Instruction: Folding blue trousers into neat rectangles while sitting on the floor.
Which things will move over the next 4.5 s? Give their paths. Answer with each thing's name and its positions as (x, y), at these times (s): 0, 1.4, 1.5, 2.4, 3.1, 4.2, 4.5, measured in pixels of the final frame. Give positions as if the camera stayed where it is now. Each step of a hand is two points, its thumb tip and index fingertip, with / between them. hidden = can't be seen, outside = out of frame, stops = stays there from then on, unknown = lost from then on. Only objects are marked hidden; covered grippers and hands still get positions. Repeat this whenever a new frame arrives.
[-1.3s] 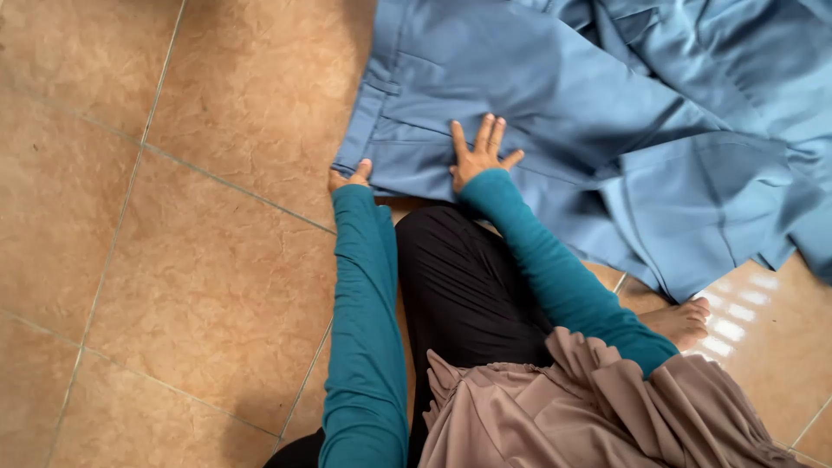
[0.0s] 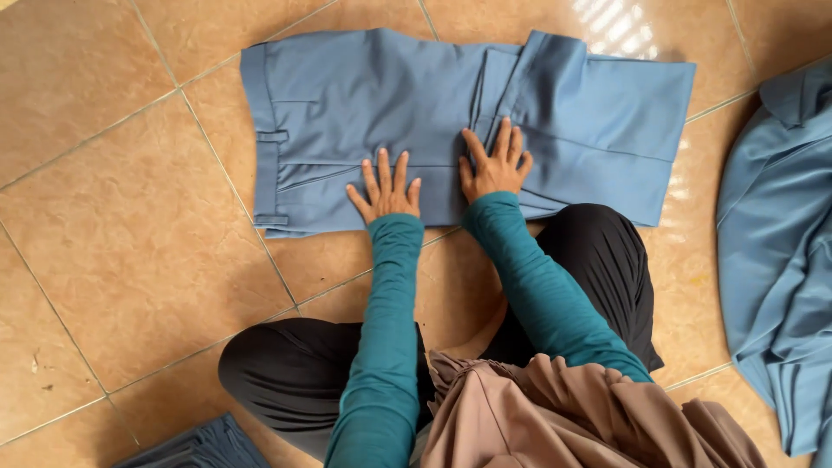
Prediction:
blue trousers: (462, 137) (293, 211) (292, 215) (285, 229) (302, 200) (328, 196) (335, 189)
left hand: (417, 181)/(405, 154) (212, 239)/(188, 226) (207, 244)/(179, 236) (343, 188)/(318, 169) (349, 263)/(348, 255) (380, 225)/(371, 205) (401, 177)/(380, 153)
right hand: (460, 161)/(464, 132) (554, 162)/(546, 117) (551, 154)/(549, 119) (528, 115)/(531, 89) (534, 108)/(546, 64) (545, 123)/(557, 115) (567, 113)/(596, 76)

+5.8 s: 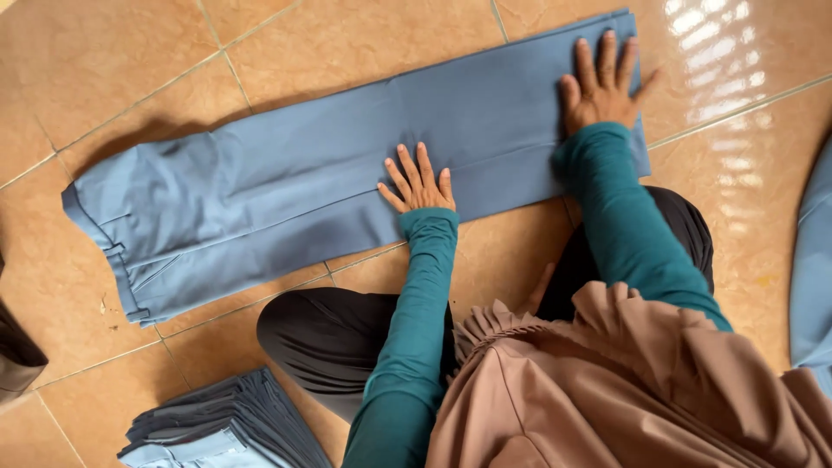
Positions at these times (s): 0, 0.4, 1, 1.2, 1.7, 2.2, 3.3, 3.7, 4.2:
blue trousers: (358, 175) (358, 175) (314, 217) (308, 219) (384, 190) (286, 246) (272, 279) (330, 276) (330, 276)
left hand: (445, 169)/(418, 145) (455, 178)/(437, 147) (426, 258)/(394, 238) (423, 258)/(390, 239) (502, 239)/(482, 211) (332, 211)/(349, 203) (362, 201)/(331, 183) (349, 211)/(328, 191) (370, 217)/(344, 203)
right hand: (564, 75)/(582, 40) (455, 163)/(452, 129) (535, 138)/(569, 100) (533, 147)/(557, 140) (648, 91)/(637, 77) (376, 236)/(367, 197) (451, 151)/(457, 116) (475, 157)/(483, 133) (546, 148)/(567, 127)

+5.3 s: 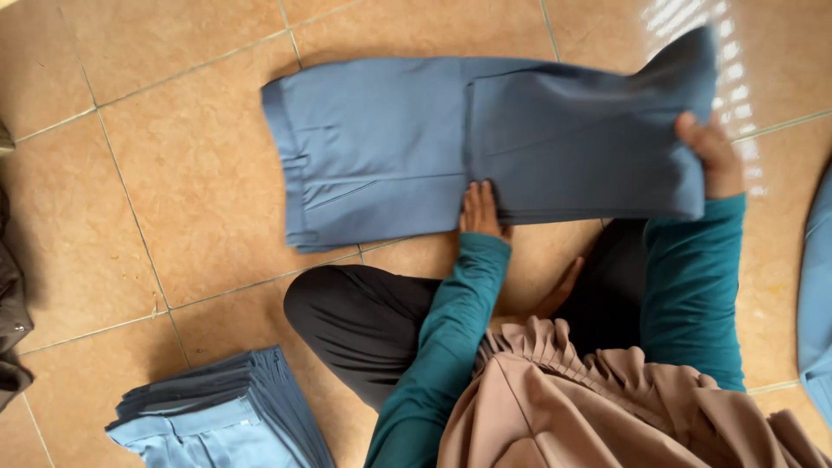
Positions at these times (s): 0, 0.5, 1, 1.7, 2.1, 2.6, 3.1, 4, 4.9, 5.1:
blue trousers: (481, 149) (462, 157) (472, 142) (466, 152) (469, 151) (476, 155) (470, 164) (470, 154) (476, 161) (476, 161)
left hand: (504, 227)/(483, 189) (533, 232)/(524, 234) (409, 180)/(396, 170) (423, 174)/(400, 151) (422, 170)/(401, 147) (424, 173)/(405, 147) (424, 174)/(407, 147) (424, 171)/(406, 143) (428, 180)/(410, 154) (428, 183)/(410, 156)
right hand: (678, 128)/(668, 96) (500, 135)/(511, 97) (513, 154)/(517, 119) (438, 182)/(437, 152) (506, 138)/(525, 103) (558, 84)/(575, 52) (556, 98)/(560, 69) (531, 85)/(550, 54) (533, 208)/(566, 179) (544, 207)/(577, 179)

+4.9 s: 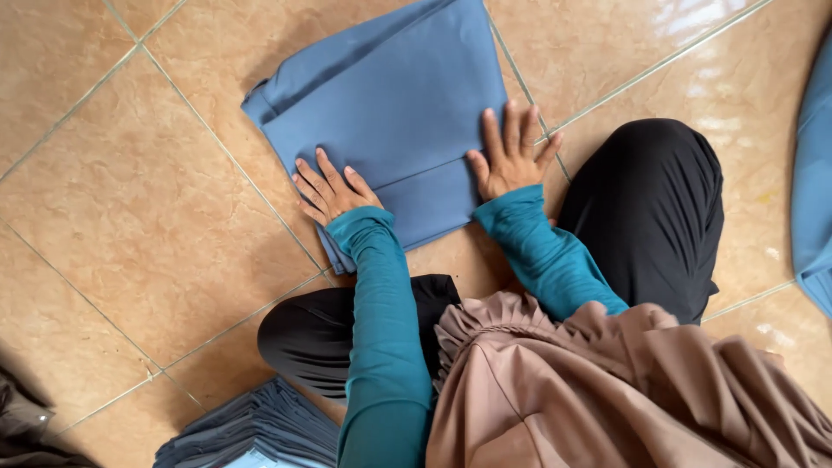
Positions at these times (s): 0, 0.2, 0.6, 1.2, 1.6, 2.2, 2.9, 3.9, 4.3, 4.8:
blue trousers: (387, 130) (387, 130) (381, 140) (394, 146) (386, 156) (404, 158) (342, 246) (385, 141) (397, 120) (393, 121)
left hand: (348, 168)/(318, 151) (350, 172)/(320, 153) (341, 192)/(303, 189) (323, 200)/(288, 176) (335, 230)/(321, 214) (352, 223)/(326, 225) (292, 290)/(304, 271) (465, 198)/(433, 175) (511, 194)/(488, 160) (524, 188)/(505, 151)
right hand: (459, 156)/(480, 113) (469, 151)/(491, 109) (559, 88)/(557, 69) (407, 254)/(395, 242) (478, 210)/(478, 193) (469, 243)/(475, 186) (447, 241)/(427, 224) (477, 141)/(483, 134) (478, 64)/(486, 56) (480, 41)/(486, 30)

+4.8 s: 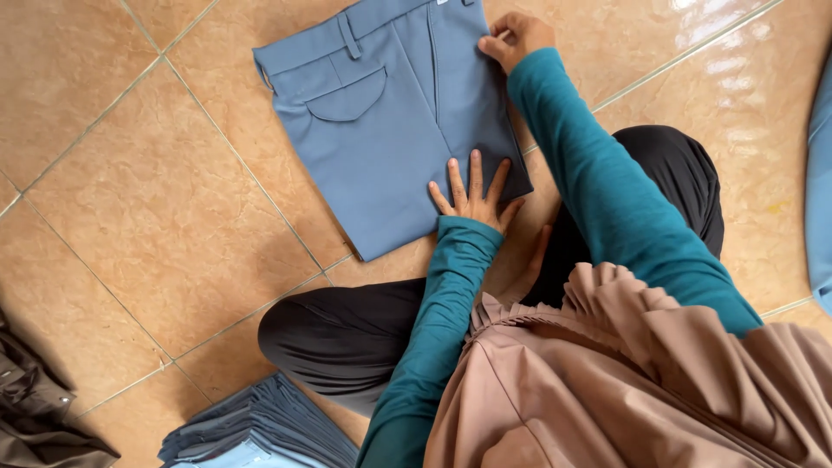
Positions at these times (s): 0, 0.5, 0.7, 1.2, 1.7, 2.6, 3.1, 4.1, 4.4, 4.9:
blue trousers: (393, 124) (371, 120) (371, 120) (380, 140) (378, 204) outside outside (280, 443) stops
left hand: (523, 197)/(505, 158) (460, 160)/(446, 130) (379, 168)/(350, 148) (354, 202)/(311, 206) (327, 241)/(318, 237) outside outside (431, 238)/(417, 217) (599, 221)/(594, 188) (743, 270)/(753, 257)
right hand: (483, 45)/(490, 34) (445, 112)/(447, 70) (439, 121)/(446, 74) (458, 109)/(467, 62) (420, 169)/(429, 153) outside (290, 459)/(267, 451) (470, 216)/(476, 181) (630, 200)/(651, 169) outside

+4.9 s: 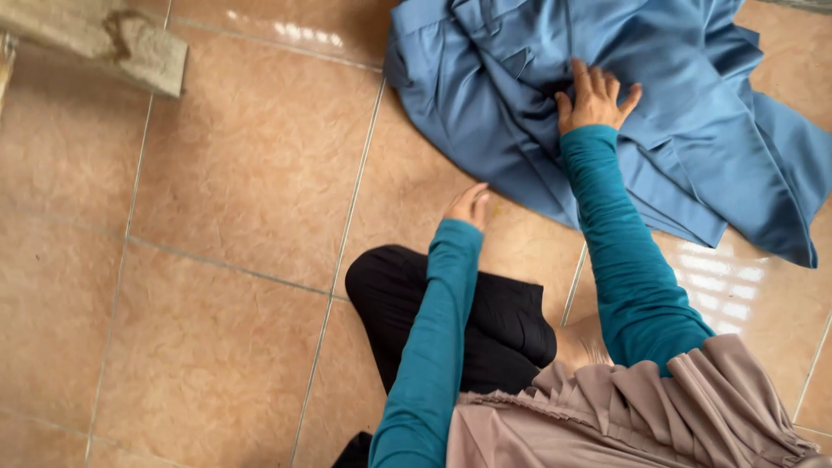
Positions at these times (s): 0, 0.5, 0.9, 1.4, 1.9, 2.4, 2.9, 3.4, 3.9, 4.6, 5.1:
blue trousers: (598, 124) (611, 79) (616, 52) (626, 61) (585, 62) (558, 79) (456, 126) (370, 224) (334, 224) (310, 324) (316, 288)
left hand: (484, 198)/(482, 186) (461, 130)/(428, 140) (431, 97)/(418, 74) (486, 72)/(479, 70) (364, 123)/(374, 121) (385, 156)/(360, 155) (332, 266)/(313, 270) (326, 400)/(305, 438) (362, 251)/(333, 256) (327, 404)/(300, 413) (346, 269)/(316, 276)
right hand: (563, 97)/(575, 60) (489, 166)/(473, 157) (578, 20)/(569, 9) outside (436, 106)/(440, 94) (465, 132)/(468, 102) (370, 207)/(355, 172) (354, 281)/(343, 280) (363, 193)/(335, 153) (373, 144)/(365, 130) (436, 44)/(425, 13)

